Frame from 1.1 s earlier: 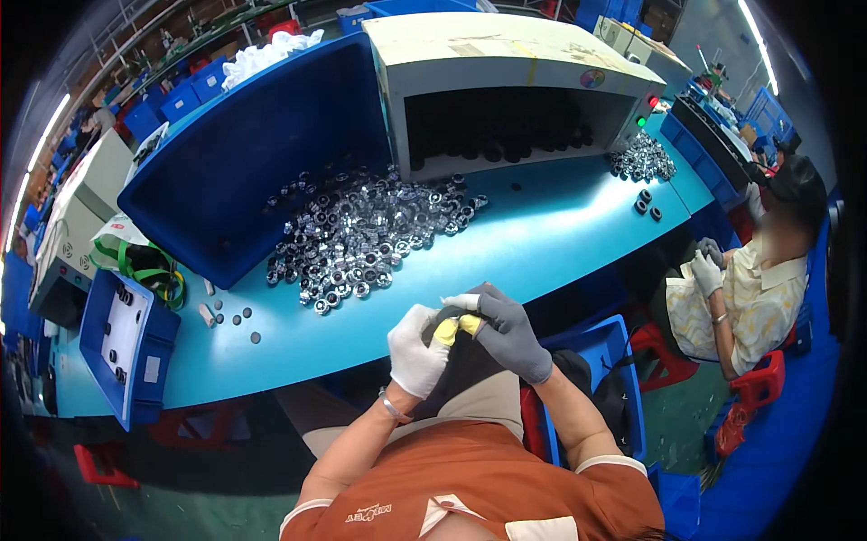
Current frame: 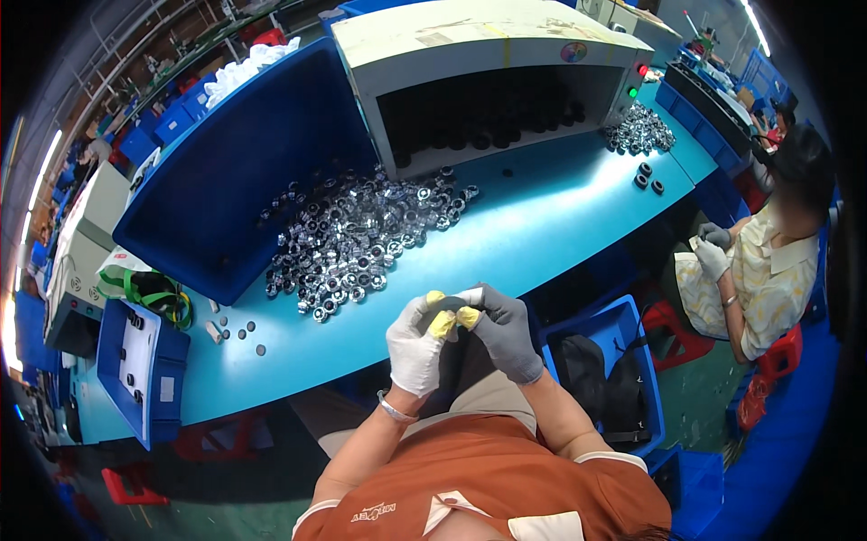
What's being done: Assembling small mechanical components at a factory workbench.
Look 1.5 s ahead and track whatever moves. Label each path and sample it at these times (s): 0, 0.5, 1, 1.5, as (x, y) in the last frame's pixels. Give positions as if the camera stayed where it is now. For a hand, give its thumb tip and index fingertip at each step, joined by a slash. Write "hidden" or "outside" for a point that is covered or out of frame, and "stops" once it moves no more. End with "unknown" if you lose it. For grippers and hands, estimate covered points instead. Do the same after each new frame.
left hand: (447, 311)/(443, 294) (447, 313)/(450, 295) (437, 315)/(452, 305) (441, 329)/(452, 315)
right hand: (461, 312)/(450, 304) (467, 314)/(462, 283) (460, 327)/(449, 288) (459, 332)/(448, 299)

